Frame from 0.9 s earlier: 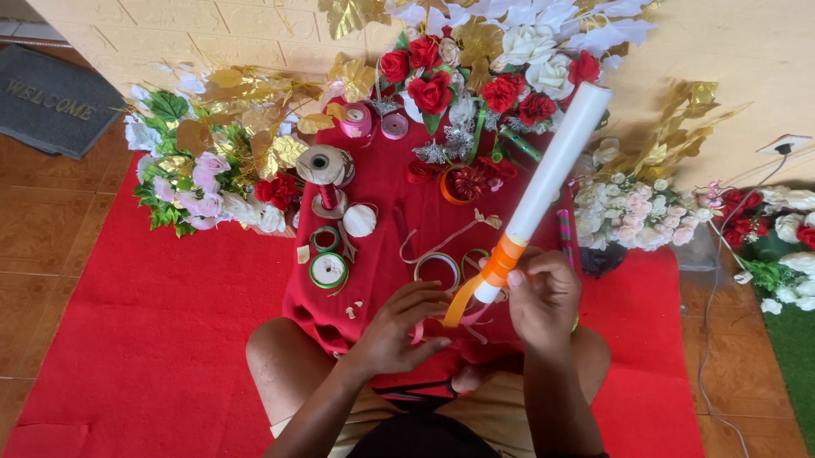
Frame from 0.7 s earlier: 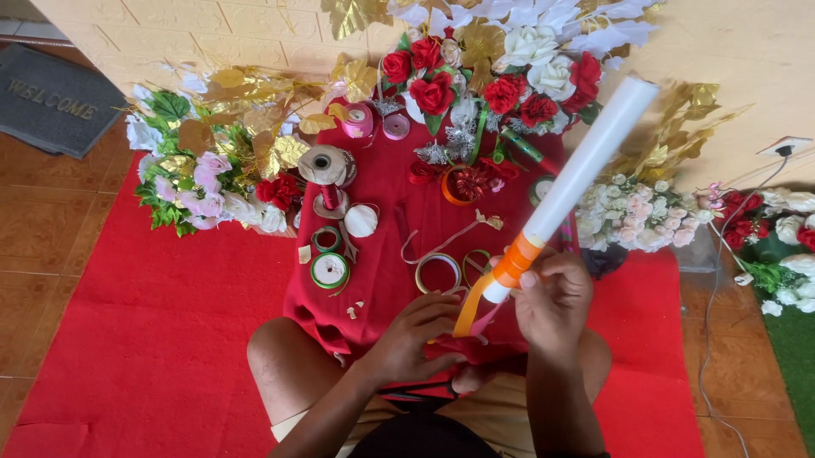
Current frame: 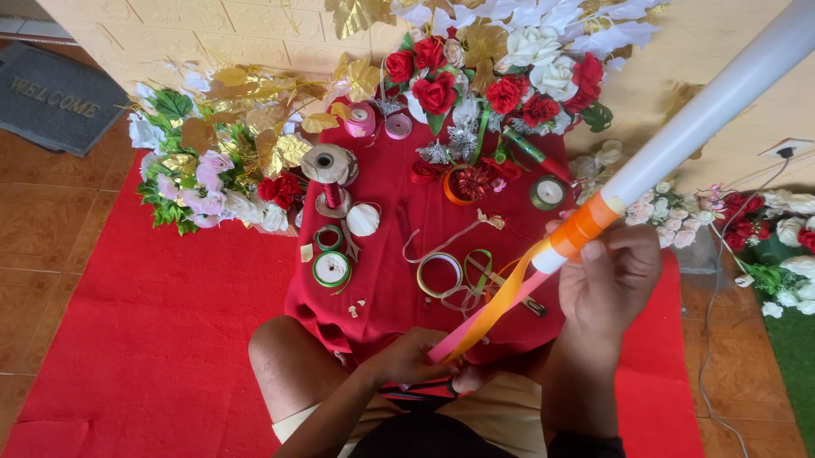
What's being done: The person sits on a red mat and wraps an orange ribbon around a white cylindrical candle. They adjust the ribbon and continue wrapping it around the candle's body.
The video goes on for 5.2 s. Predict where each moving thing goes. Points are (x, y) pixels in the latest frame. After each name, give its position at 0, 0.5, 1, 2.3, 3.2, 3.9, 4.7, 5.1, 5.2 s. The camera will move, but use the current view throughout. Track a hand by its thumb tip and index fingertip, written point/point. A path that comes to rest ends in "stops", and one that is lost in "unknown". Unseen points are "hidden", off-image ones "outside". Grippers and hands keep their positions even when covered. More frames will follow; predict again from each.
white cylindrical candle: (681, 132) (679, 135) (515, 179) (430, 210) (424, 217) (421, 221) (420, 215) (413, 221) (409, 224)
orange ribbon: (576, 233) (578, 234) (481, 260) (434, 279) (434, 282) (435, 291) (438, 276) stops
pink ribbon: (478, 323) (452, 314) (437, 275) (434, 307) (433, 316) (431, 328) (428, 340) (451, 342) (457, 339)
left hand: (457, 373)/(463, 363) (397, 401)/(410, 382) (413, 287)/(412, 261) (432, 264)/(437, 236) (421, 266)/(440, 242) (421, 273)/(451, 260) (446, 289)/(447, 243) (438, 285)/(444, 242) (436, 284)/(443, 240)
right hand: (594, 246)/(601, 247) (592, 250)/(601, 250) (493, 270)/(509, 273) (453, 284)/(456, 281) (458, 282)/(461, 282) (451, 291)/(455, 289) (456, 286)/(461, 283) stops

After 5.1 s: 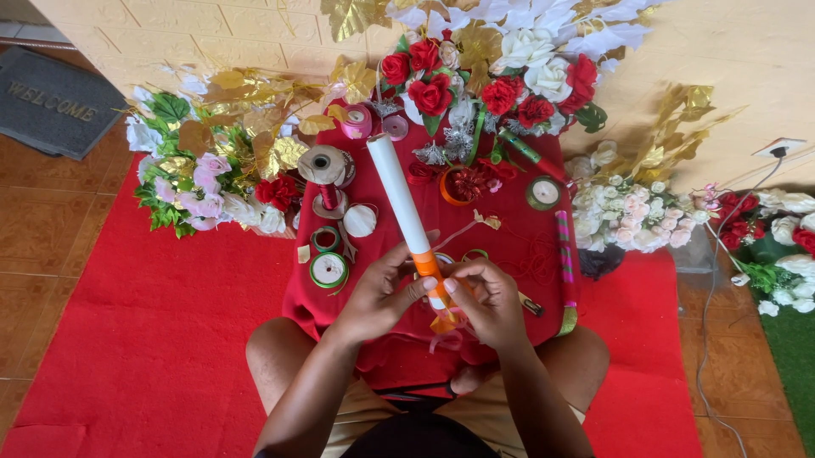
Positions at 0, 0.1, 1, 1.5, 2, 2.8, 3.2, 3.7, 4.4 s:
white cylindrical candle: (407, 220) (403, 223) (395, 229) (395, 229) (393, 235) (384, 227) (385, 232) (383, 238) (383, 250)
pink ribbon: (446, 340) (452, 337) (465, 337) (466, 349) (470, 366) (453, 352) (437, 318) (429, 323) (430, 324)
left hand: (433, 283)/(438, 241) (430, 282)/(437, 238) (425, 286)/(440, 240) (423, 293)/(439, 250) (420, 294)/(437, 249) (428, 282)/(424, 225) (425, 285)/(427, 251) (428, 288)/(432, 257) (428, 289)/(434, 267)
right hand: (451, 282)/(456, 278) (454, 281)/(458, 277) (457, 285)/(463, 281) (456, 286)/(463, 283) (450, 288)/(462, 286) (454, 279)/(463, 279) (459, 278)/(466, 277) (462, 272)/(472, 274) (453, 272)/(459, 270)

